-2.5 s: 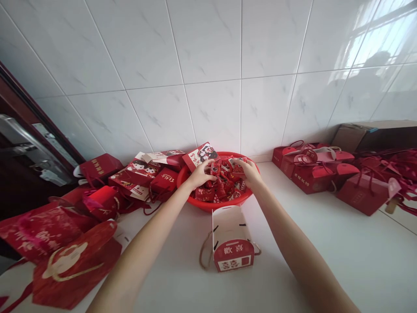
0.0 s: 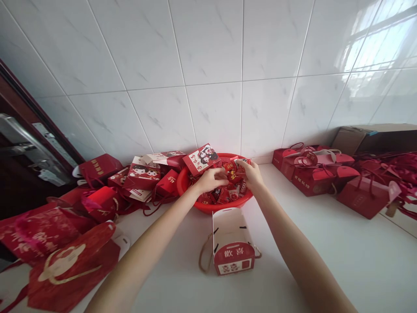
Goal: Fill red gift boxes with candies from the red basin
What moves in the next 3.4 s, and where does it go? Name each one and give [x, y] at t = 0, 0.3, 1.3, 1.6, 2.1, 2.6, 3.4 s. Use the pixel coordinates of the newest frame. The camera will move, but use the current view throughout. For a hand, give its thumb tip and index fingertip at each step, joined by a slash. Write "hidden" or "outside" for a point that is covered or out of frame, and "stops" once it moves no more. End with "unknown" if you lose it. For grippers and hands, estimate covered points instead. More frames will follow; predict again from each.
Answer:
handful of red wrapped candies: [241, 166] [242, 166] [245, 167] [242, 167] [240, 166] [237, 167] [252, 166]
left hand: [229, 183]/[230, 175] [227, 194]/[233, 195] [224, 170]/[221, 167] [220, 168]/[218, 165] [225, 169]/[217, 170] [224, 169]/[217, 171] [215, 195]/[214, 188]

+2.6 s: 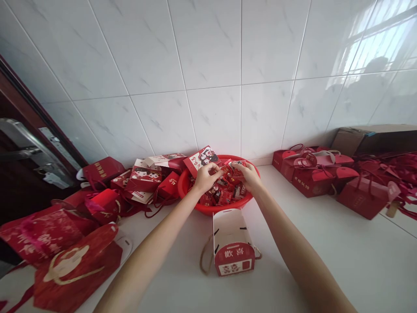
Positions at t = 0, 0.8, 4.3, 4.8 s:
red gift box with white label and tan rope handles: [233, 247] [233, 247] [227, 239] [228, 240]
handful of red wrapped candies: [237, 169] [250, 167] [225, 232] [225, 232]
left hand: [224, 171]/[218, 173] [215, 196]/[214, 189] [210, 220]/[220, 213] [213, 221]/[221, 214]

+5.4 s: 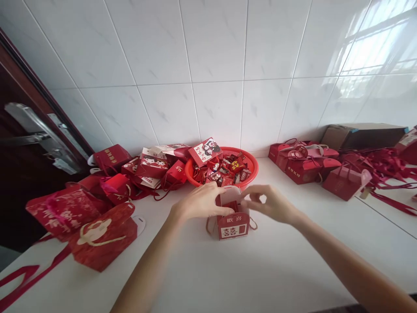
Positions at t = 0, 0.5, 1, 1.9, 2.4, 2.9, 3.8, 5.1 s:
red gift box with white label and tan rope handles: [233, 217] [233, 215] [234, 218] [232, 219] [234, 222] [246, 226] [328, 191] [325, 181]
left hand: [233, 212]/[231, 194] [237, 209]/[239, 195] [227, 205]/[229, 201] [225, 209]/[225, 201] [216, 180]/[222, 176] [253, 179]/[255, 169] [234, 214]/[234, 210] [180, 199]/[183, 196]
right hand: [244, 194]/[243, 196] [238, 209]/[236, 212] [239, 209]/[238, 201] [246, 197]/[249, 202] [230, 203]/[235, 204] [233, 192]/[236, 195] [325, 162]/[328, 167] [318, 183]/[321, 191]

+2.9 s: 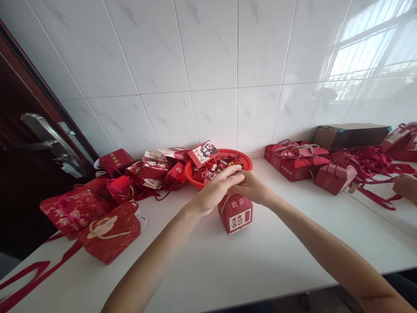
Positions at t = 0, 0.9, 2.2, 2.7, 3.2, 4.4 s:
red gift box with white label and tan rope handles: [235, 212] [311, 184] [310, 176] stops
red gift box with round emblem and red cord handles: [176, 175] [176, 175] [176, 175] [176, 176] [184, 204] [213, 224]
left hand: [243, 174]/[246, 166] [229, 209]/[230, 206] [180, 196]/[183, 194] [166, 178]/[169, 173] [171, 186]/[179, 180] [210, 201]/[215, 200]
right hand: [227, 188]/[230, 190] [312, 160]/[315, 164] [307, 179]/[311, 186] [288, 181]/[296, 196] [252, 186]/[256, 193] [225, 207]/[218, 205]

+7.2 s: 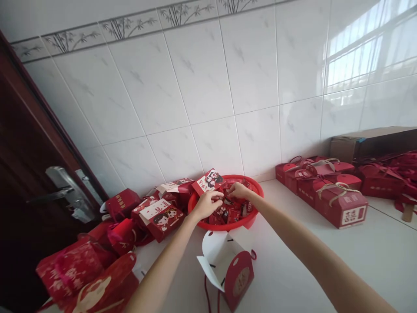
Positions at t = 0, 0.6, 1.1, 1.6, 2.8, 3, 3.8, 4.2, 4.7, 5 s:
handful of red wrapped candies: hidden [225, 189] [222, 184] [236, 174] [233, 183] [233, 184] [230, 185] [230, 185] [232, 182] [228, 186]
left hand: [223, 203]/[225, 197] [226, 200]/[229, 198] [221, 190]/[223, 189] [234, 218]/[237, 210] [219, 190]/[218, 185] [219, 192]/[218, 188] [212, 193]/[216, 188] [222, 212]/[231, 207] [221, 189]/[220, 187] [224, 188]/[221, 187]

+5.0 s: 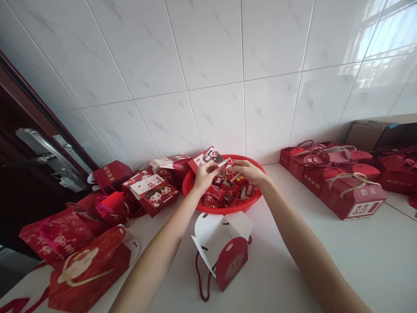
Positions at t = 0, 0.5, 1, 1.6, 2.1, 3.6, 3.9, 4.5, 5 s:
handful of red wrapped candies: [227, 167] [237, 161] [239, 160] [239, 161] [238, 160] [230, 168] [240, 160] [240, 159] [244, 157]
left hand: [223, 168]/[219, 167] [228, 192]/[229, 186] [228, 195]/[228, 195] [213, 176]/[216, 176] [210, 174]/[217, 169] [224, 176]/[224, 170] [228, 183]/[226, 176] [234, 204]/[245, 203] [237, 196]/[236, 198]
right hand: [227, 169]/[224, 168] [235, 161]/[235, 163] [237, 158]/[237, 160] [236, 158]/[236, 160] [236, 158]/[236, 160] [226, 173]/[229, 169] [232, 164]/[235, 161] [233, 162]/[239, 160] [238, 158]/[242, 157]

